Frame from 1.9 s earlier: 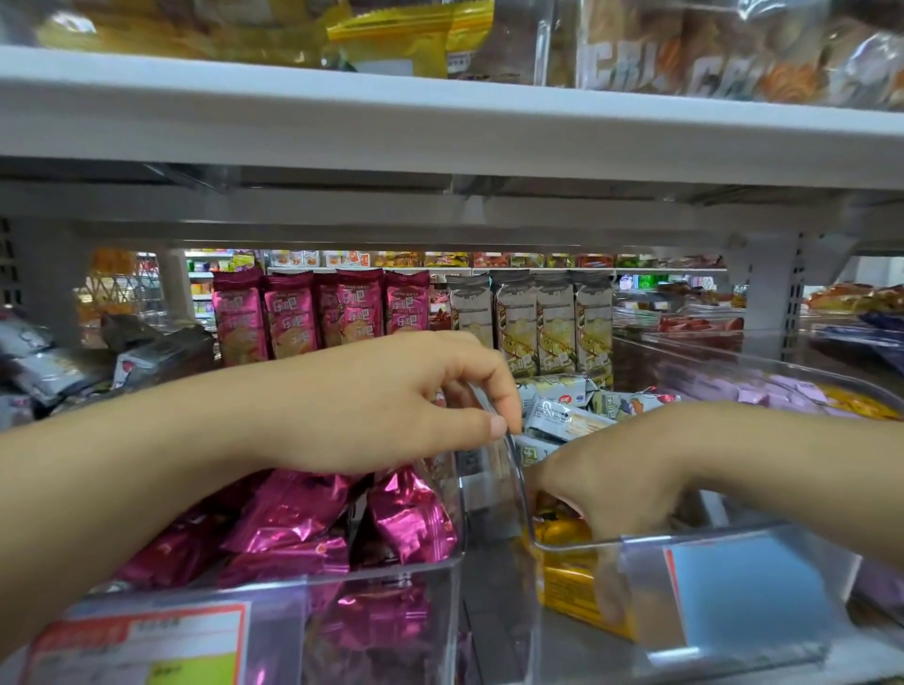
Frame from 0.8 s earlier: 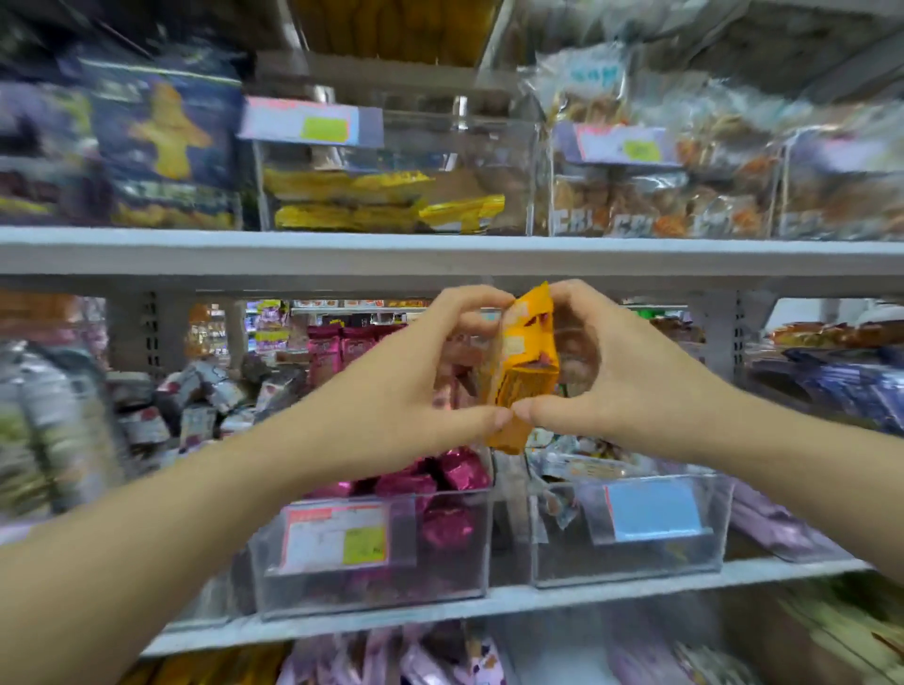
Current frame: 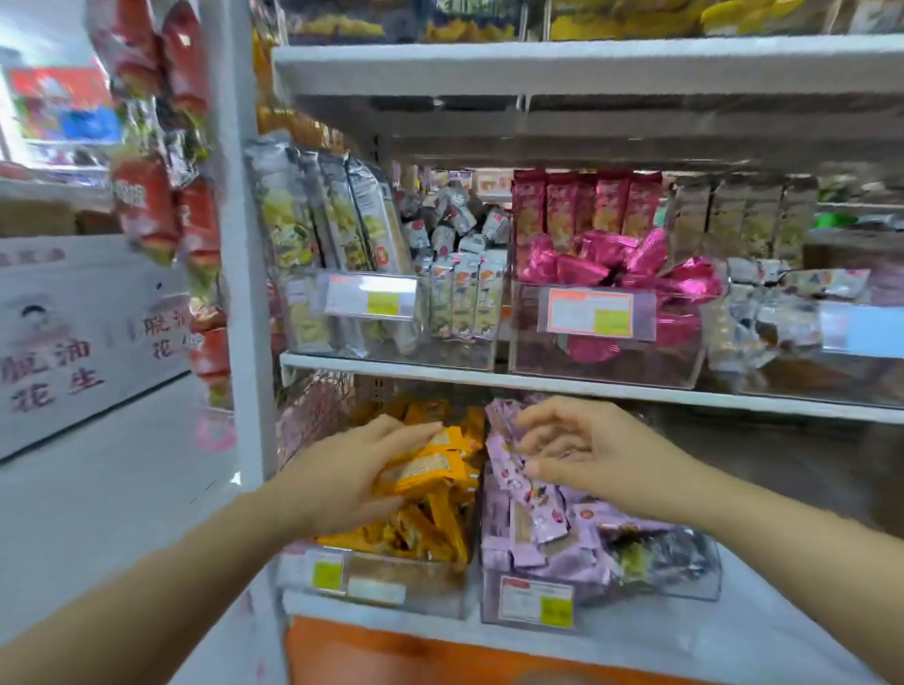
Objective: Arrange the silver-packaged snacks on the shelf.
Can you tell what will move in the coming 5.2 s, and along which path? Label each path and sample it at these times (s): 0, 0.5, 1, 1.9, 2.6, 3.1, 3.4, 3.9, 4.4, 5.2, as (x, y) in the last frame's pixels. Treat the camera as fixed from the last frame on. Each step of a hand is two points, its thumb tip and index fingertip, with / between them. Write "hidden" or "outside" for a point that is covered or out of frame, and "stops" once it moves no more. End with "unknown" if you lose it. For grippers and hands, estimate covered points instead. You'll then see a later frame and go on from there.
bunch of orange snack bars: (424, 466) (455, 455) hidden hidden hidden hidden hidden hidden hidden hidden
bunch of silver snack packets: hidden hidden hidden (730, 387) (721, 376) (703, 359) (706, 340) (663, 215) (454, 193) hidden
left hand: (407, 500)/(448, 422) (472, 429)/(490, 411) (756, 265)/(781, 256) (756, 243)/(763, 245) (752, 240)/(759, 242) (749, 240)/(756, 242) (750, 240)/(764, 236) (698, 169)/(714, 147) (422, 177)/(430, 150) (512, 204)/(523, 189)
right hand: (519, 463)/(509, 424) (540, 434)/(528, 420) (769, 303)/(772, 289) (705, 317)/(692, 280) (730, 321)/(707, 288) (741, 315)/(705, 275) (748, 288)/(724, 224) (717, 197)/(714, 57) (464, 187)/(412, 61) (518, 212)/(512, 178)

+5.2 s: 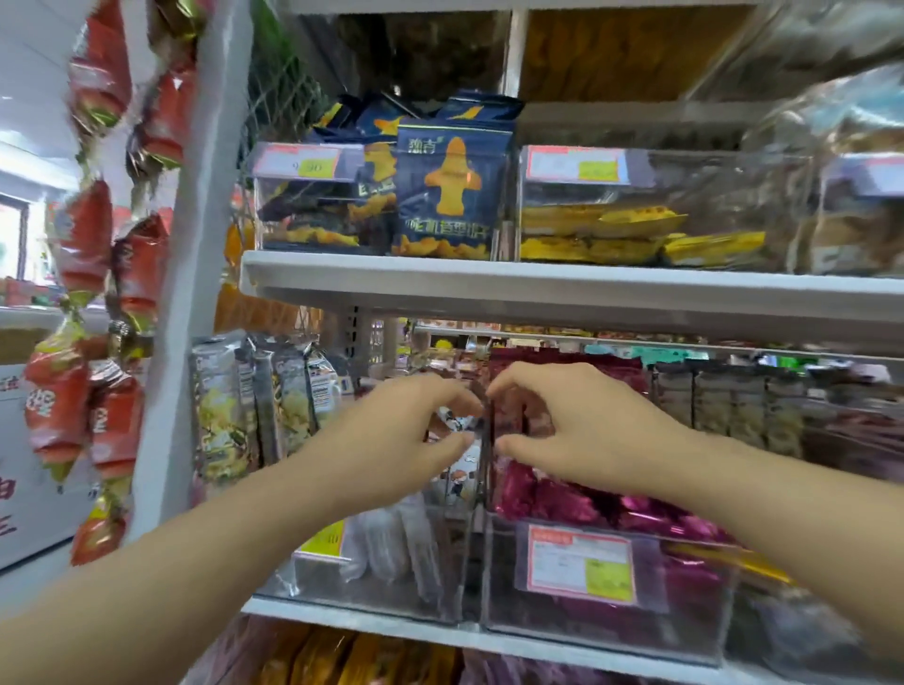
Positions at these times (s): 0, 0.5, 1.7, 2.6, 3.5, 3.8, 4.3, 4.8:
bunch of silver cartoon-printed snack packets: hidden (793, 499) (734, 513) (756, 489) (785, 528) (802, 442) (714, 362) (375, 364)
left hand: (479, 427)/(492, 404) (740, 434)/(741, 423) (762, 466)/(765, 461) (756, 465)/(759, 457) (755, 463)/(757, 455) (757, 463)/(758, 449) (658, 404)/(665, 284) (364, 387)/(371, 311)
right hand: (485, 437)/(479, 394) (800, 457)/(775, 413) (767, 549)/(695, 480) (754, 504)/(723, 466) (778, 554)/(745, 511) (795, 468)/(759, 413) (701, 383)/(641, 320) (405, 369)/(334, 310)

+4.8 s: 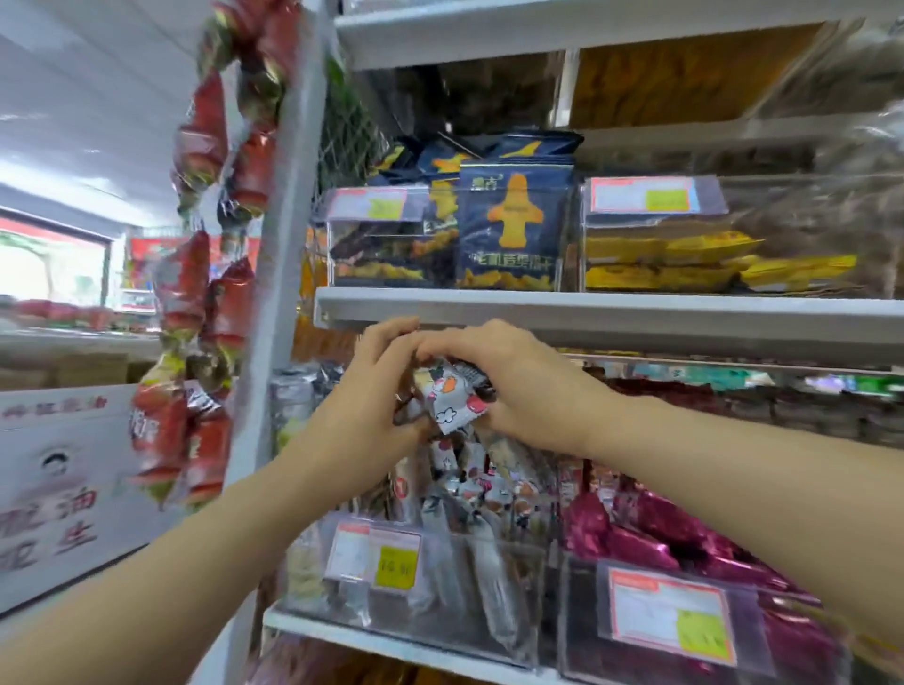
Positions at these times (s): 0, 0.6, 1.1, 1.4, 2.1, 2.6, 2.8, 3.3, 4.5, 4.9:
bunch of silver cartoon-printed snack packets: (455, 398) (494, 488) (500, 523) stops
single orange snack bar: hidden hidden hidden hidden outside outside outside (874, 467) (807, 456) (804, 453)
bunch of orange snack bars: (889, 636) (889, 636) (889, 636) (889, 636) (889, 636) (889, 636) (889, 636) (889, 636) (889, 603) outside
left hand: (437, 418)/(447, 345) (484, 508)/(498, 506) (504, 490)/(525, 496) (630, 452)/(658, 462) (841, 483)/(832, 489) (878, 484)/(828, 489) (881, 484)/(829, 489) (870, 482)/(884, 448) (817, 444)/(807, 418) (813, 442)/(801, 419)
right hand: (477, 401)/(410, 344) (506, 463)/(480, 455) (522, 468)/(492, 450) (670, 463)/(638, 446) outside outside outside (896, 495)/(886, 455) (849, 567)/(816, 535) (857, 629)/(828, 586)

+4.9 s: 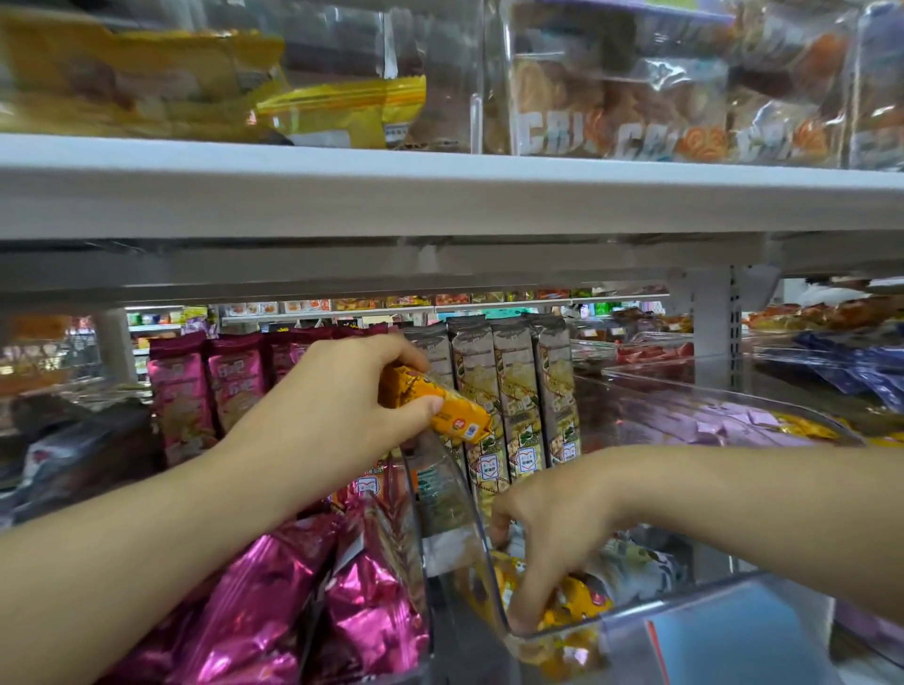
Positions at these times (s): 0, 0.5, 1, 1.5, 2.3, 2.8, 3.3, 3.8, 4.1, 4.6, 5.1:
single orange snack bar: (438, 404) (431, 398) (322, 343) hidden outside hidden hidden hidden hidden hidden hidden
bunch of orange snack bars: (548, 605) (554, 606) (509, 401) hidden outside outside stops
small bunch of silver snack packets: (762, 552) (762, 552) (762, 552) (762, 552) (762, 552) (762, 552) (762, 552) (762, 552) (762, 552) (721, 549) (690, 549)
left hand: (449, 387)/(443, 357) (443, 385)/(443, 349) (338, 363)/(348, 281) unknown
right hand: (502, 617)/(497, 548) (519, 624)/(510, 533) (513, 469)/(491, 362) unknown

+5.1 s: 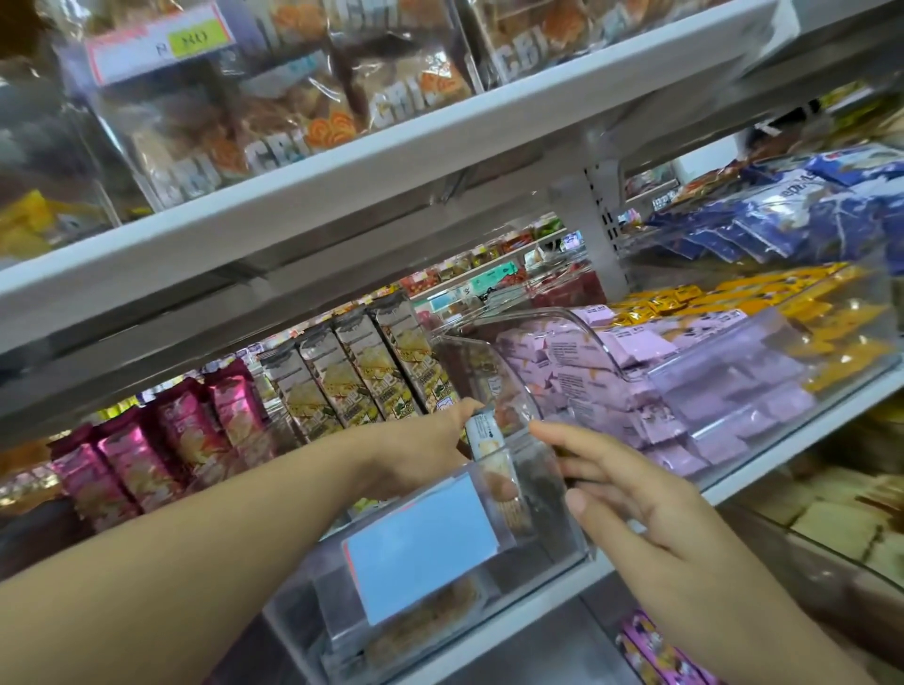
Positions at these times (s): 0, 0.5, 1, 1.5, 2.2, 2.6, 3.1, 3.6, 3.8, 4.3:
small bunch of silver snack packets: (494, 459) (511, 475) (506, 468) (460, 404) outside hidden outside outside outside hidden
left hand: (516, 490)/(506, 428) (523, 479)/(518, 450) (519, 467)/(514, 438) (472, 417)/(455, 376) unknown
right hand: (561, 484)/(531, 414) (555, 472)/(514, 434) (546, 459)/(517, 439) (538, 457)/(510, 446) unknown

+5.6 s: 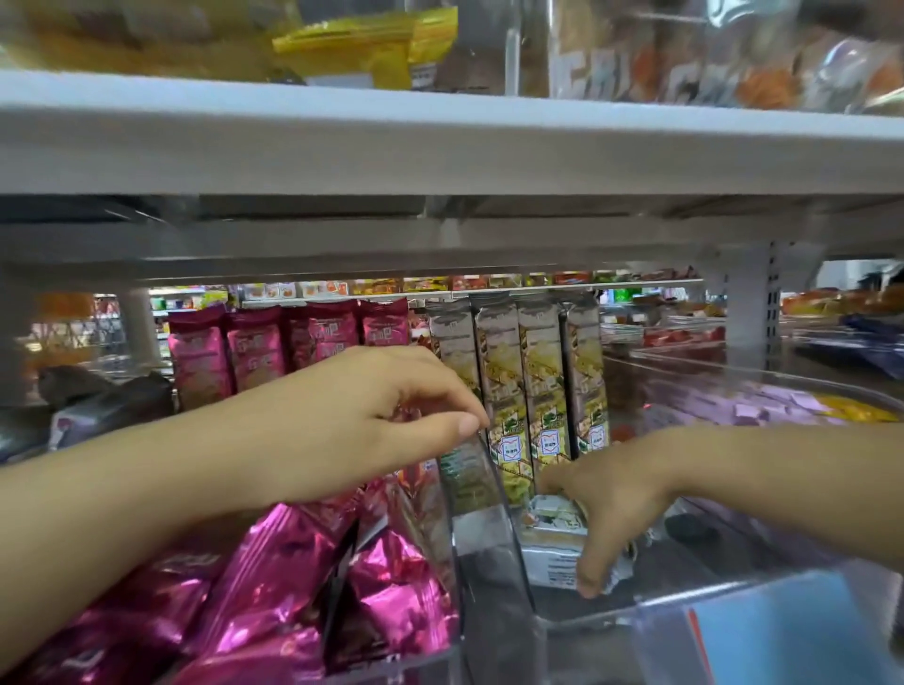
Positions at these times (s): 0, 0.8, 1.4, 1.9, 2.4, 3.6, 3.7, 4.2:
stack of silver wafer packets: (565, 548) (365, 377) outside outside outside hidden hidden hidden
left hand: (489, 417)/(498, 429) outside/(67, 462) unknown
right hand: (579, 583)/(532, 480) (378, 536)/(297, 257) outside outside outside (875, 624)/(798, 559) (879, 625)/(828, 574) (897, 652)/(871, 604)

